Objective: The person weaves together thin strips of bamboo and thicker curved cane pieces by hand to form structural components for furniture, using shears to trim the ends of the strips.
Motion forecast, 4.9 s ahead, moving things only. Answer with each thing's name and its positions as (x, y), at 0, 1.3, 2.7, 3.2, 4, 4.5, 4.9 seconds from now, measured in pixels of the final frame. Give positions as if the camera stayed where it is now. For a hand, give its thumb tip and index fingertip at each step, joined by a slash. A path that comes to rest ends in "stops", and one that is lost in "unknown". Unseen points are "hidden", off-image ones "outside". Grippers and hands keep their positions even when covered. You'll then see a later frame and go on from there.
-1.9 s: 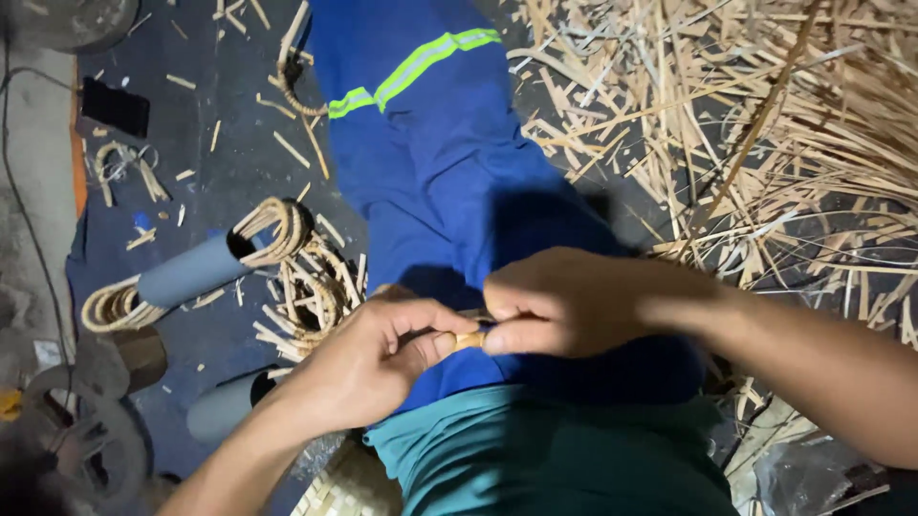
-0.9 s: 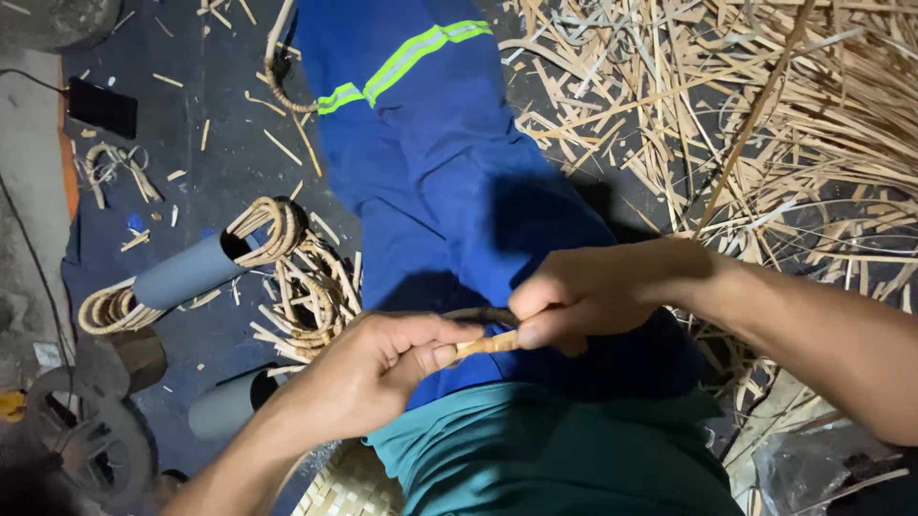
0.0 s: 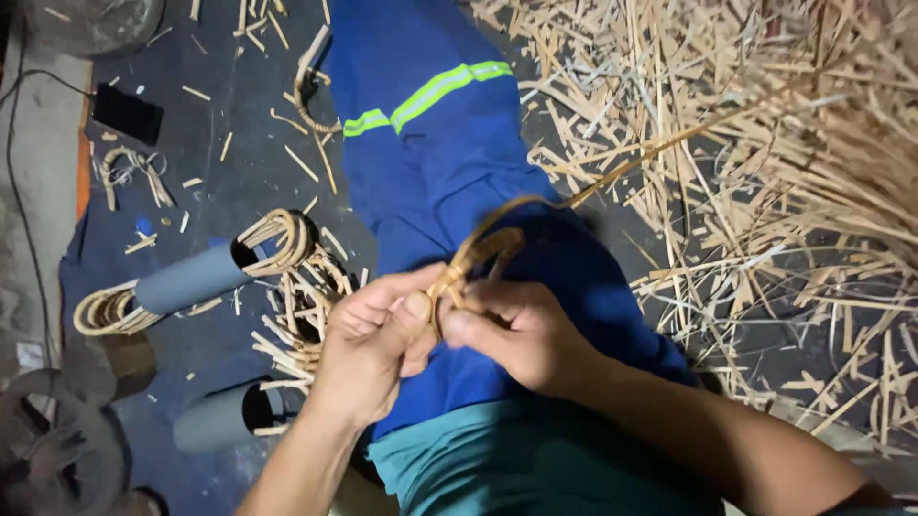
U-shaped cane piece with wrapped bend: (480, 261) (497, 357) (527, 374) (535, 367) (518, 367) (539, 360) (518, 378)
long thin brown bamboo strip: (631, 165) (651, 148) (751, 160) (756, 167) (747, 153) (748, 160) (749, 144)
left hand: (417, 298)/(441, 275) (469, 370)/(495, 357) (503, 375)/(528, 368) (497, 367)/(525, 359) (491, 372)/(514, 358) (515, 367)/(506, 333) (512, 393)/(501, 364)
right hand: (452, 323)/(440, 328) (530, 379)/(566, 348) (555, 390)/(596, 364) (563, 377)/(566, 352) (537, 374)/(585, 360) (552, 358)/(594, 345) (535, 407)/(582, 377)

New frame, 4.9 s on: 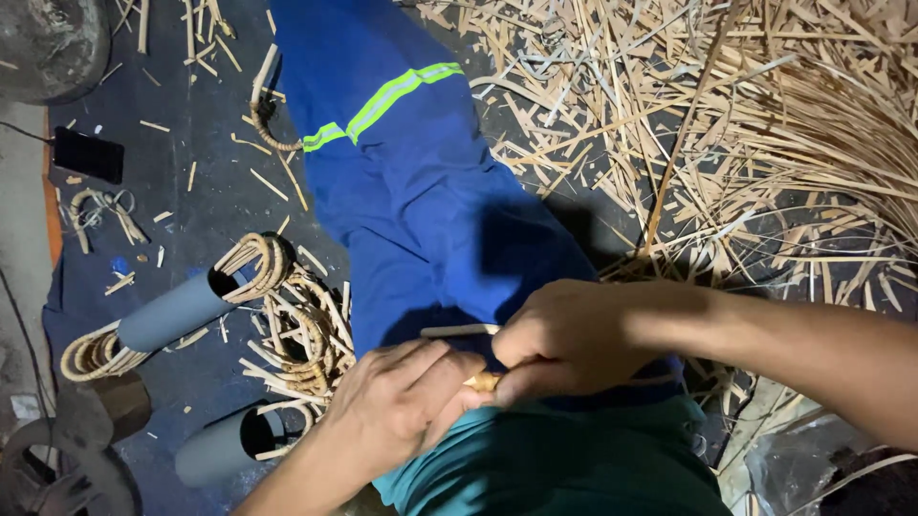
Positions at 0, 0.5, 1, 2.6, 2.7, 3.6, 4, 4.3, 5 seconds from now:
U-shaped cane piece with wrapped bend: (488, 381) (483, 392) (475, 384) hidden (450, 343) (467, 285) (454, 338) (477, 321) (427, 286)
long thin brown bamboo strip: (681, 136) (677, 148) (673, 142) (688, 162) (684, 179) (636, 295) (609, 360) (604, 348) (793, 203)
left hand: (483, 398)/(469, 370) (488, 417)/(458, 386) (472, 418)/(429, 337) (513, 352)/(521, 331) (508, 360)/(517, 340) (483, 354)/(420, 294) (492, 321)/(457, 301) (512, 318)/(471, 288) (426, 296)/(409, 258)
right hand: (507, 409)/(551, 374) (506, 408)/(533, 374) (500, 417)/(482, 374) unknown

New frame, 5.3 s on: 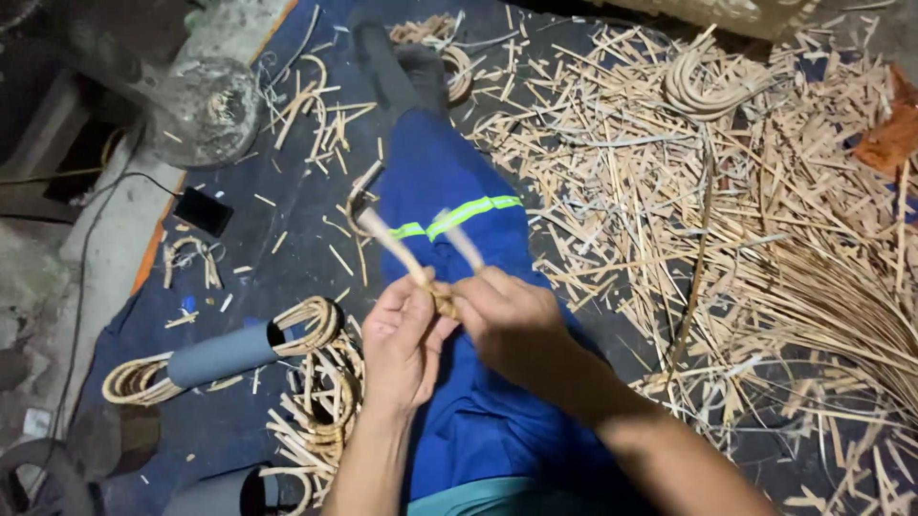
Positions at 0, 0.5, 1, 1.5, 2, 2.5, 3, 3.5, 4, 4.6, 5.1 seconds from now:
U-shaped cane piece with wrapped bend: (442, 298) (437, 307) (419, 322) (365, 308) (329, 347) (246, 440) (183, 367) (200, 189) (321, 186) (305, 152) (357, 172)
long thin brown bamboo strip: (699, 265) (704, 292) (543, 354) (510, 321) (489, 327) (598, 341) (395, 322) (398, 233) (550, 172) (479, 190) (545, 239)
brass-handled shears: hidden hidden hidden hidden hidden hidden (475, 227) (475, 227) (506, 212) (577, 275) (498, 278)
left hand: (418, 294)/(427, 277) (420, 306)/(429, 306) (368, 299)/(375, 286) (310, 277)/(330, 284) (265, 330)/(272, 330) (167, 439)/(171, 424) (190, 341)/(186, 324) (263, 193)/(254, 175) (271, 182)/(278, 165) (278, 165)/(264, 147) (337, 207)/(324, 186)
right hand: (450, 310)/(447, 300) (449, 330)/(457, 324) (662, 304)/(657, 301) (612, 437)/(617, 417) (630, 386)/(639, 354) (882, 290)/outside (628, 203)/(642, 169) (540, 210)/(540, 205) (503, 239)/(509, 236) (554, 350)/(551, 316) (474, 332)/(483, 268)

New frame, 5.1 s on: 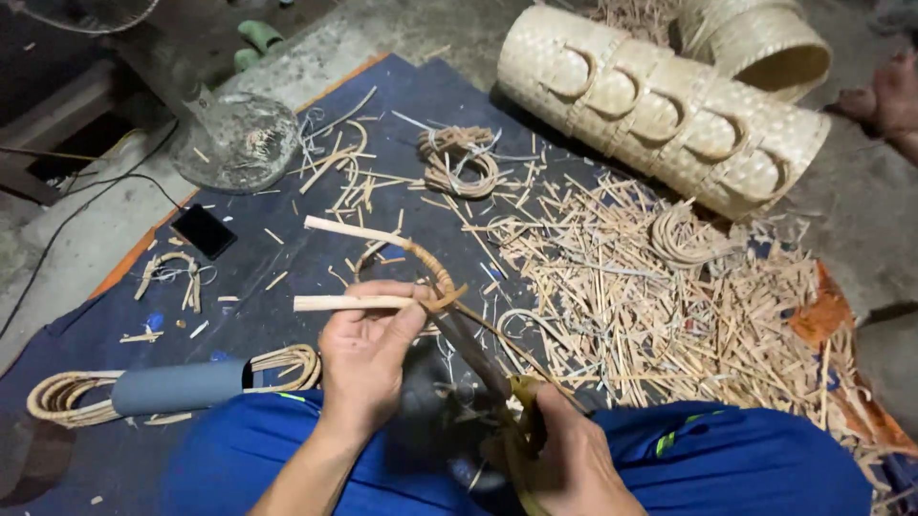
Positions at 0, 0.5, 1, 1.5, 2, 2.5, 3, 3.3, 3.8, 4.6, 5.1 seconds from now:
U-shaped cane piece with wrapped bend: (442, 284) (449, 270) (223, 357) (200, 479) hidden hidden hidden hidden hidden hidden hidden
long thin brown bamboo strip: (524, 351) (509, 329) (420, 267) (420, 267) (497, 291) (452, 225) (562, 303) (543, 331) (569, 287) (832, 479) (747, 492)
brass-handled shears: (505, 390) (500, 389) (604, 257) (623, 294) stops
bare U-shaped cane piece: (505, 320) (505, 320) (505, 320) (505, 320) (505, 320) (504, 228) (520, 235) (488, 277) (513, 293) (542, 302) (667, 480)
left hand: (415, 311)/(406, 288) (418, 289)/(410, 266) (158, 352)/(157, 347) (131, 468)/(134, 460) (211, 425)/(203, 424) (450, 297)/(446, 296) (512, 250)/(466, 243) (507, 244)/(508, 216) (532, 299)/(540, 288) (538, 298)/(545, 290) (658, 457)/(681, 447)
right hand: (501, 447)/(515, 385) (493, 402)/(511, 373) (598, 276)/(625, 272) (497, 332)/(512, 325) (528, 339)/(539, 333) (528, 274)/(536, 280) (601, 320)/(581, 287) (578, 341)/(555, 312) (607, 310)/(601, 298) outside outside/(737, 492)

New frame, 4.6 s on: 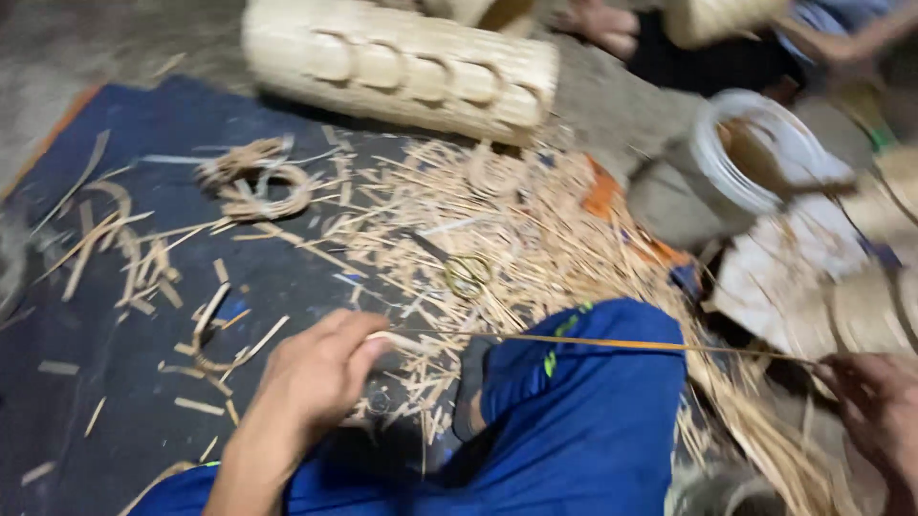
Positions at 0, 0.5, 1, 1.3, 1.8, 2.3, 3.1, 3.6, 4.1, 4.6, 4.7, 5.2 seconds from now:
long thin brown bamboo strip: (638, 345) (607, 434) (635, 437) (649, 438) (670, 440) (564, 241) (604, 379) (800, 363) (665, 308) (566, 268) (565, 274) (571, 281)
bare U-shaped cane piece: (390, 338) (544, 426) (464, 399) (472, 385) (485, 362) (388, 297) (412, 348) (454, 268) (537, 319) (523, 316) (525, 317) (533, 320)
left hand: (385, 342)/(388, 328) (541, 426)/(552, 407) (476, 408)/(479, 389) (491, 396)/(493, 388) (479, 351)/(490, 338) (415, 278)/(420, 271) (440, 268)/(428, 254) (492, 248)/(490, 239) (540, 312)/(546, 306) (550, 317)/(550, 281) (552, 322)/(554, 289) (552, 320)/(553, 309)
right hand: (814, 371)/(822, 365) (596, 456)/(598, 413) (577, 413)/(580, 365) (548, 365)/(570, 300) (538, 364)/(531, 344) (536, 270)/(533, 252) (553, 352)/(543, 334) (662, 278)/(653, 259) (763, 256)/(761, 245) (583, 312)/(575, 299) (581, 314)/(573, 300) (580, 328)/(562, 308)

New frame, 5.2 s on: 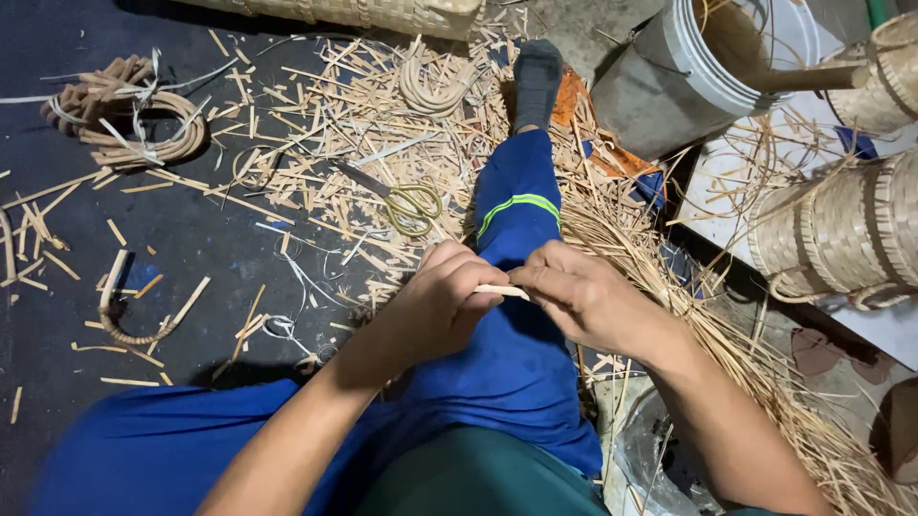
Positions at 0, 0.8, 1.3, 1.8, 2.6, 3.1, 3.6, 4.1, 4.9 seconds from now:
long thin brown bamboo strip: (514, 280) (514, 304) (492, 316) (505, 331) (496, 275) (558, 233) (508, 331) (546, 347) (511, 315)
bare U-shaped cane piece: (483, 288) (467, 274) (460, 273) (455, 274) (487, 290) (509, 293) (485, 284) (496, 284) (484, 285)
left hand: (501, 298)/(502, 285) (479, 274)/(481, 269) (473, 271)/(477, 260) (477, 273)/(476, 270) (483, 293)/(479, 296) (494, 297)/(500, 292) (490, 282)/(488, 283) (499, 300)/(499, 297) (488, 291)/(493, 285)
right hand: (533, 299)/(513, 280) (532, 328)/(528, 324) (494, 301)/(485, 306) (504, 313)/(497, 285) (501, 260)/(497, 261) (492, 274)/(513, 294) (624, 275)/(639, 267) (518, 302)/(509, 289) (590, 280)/(591, 285)

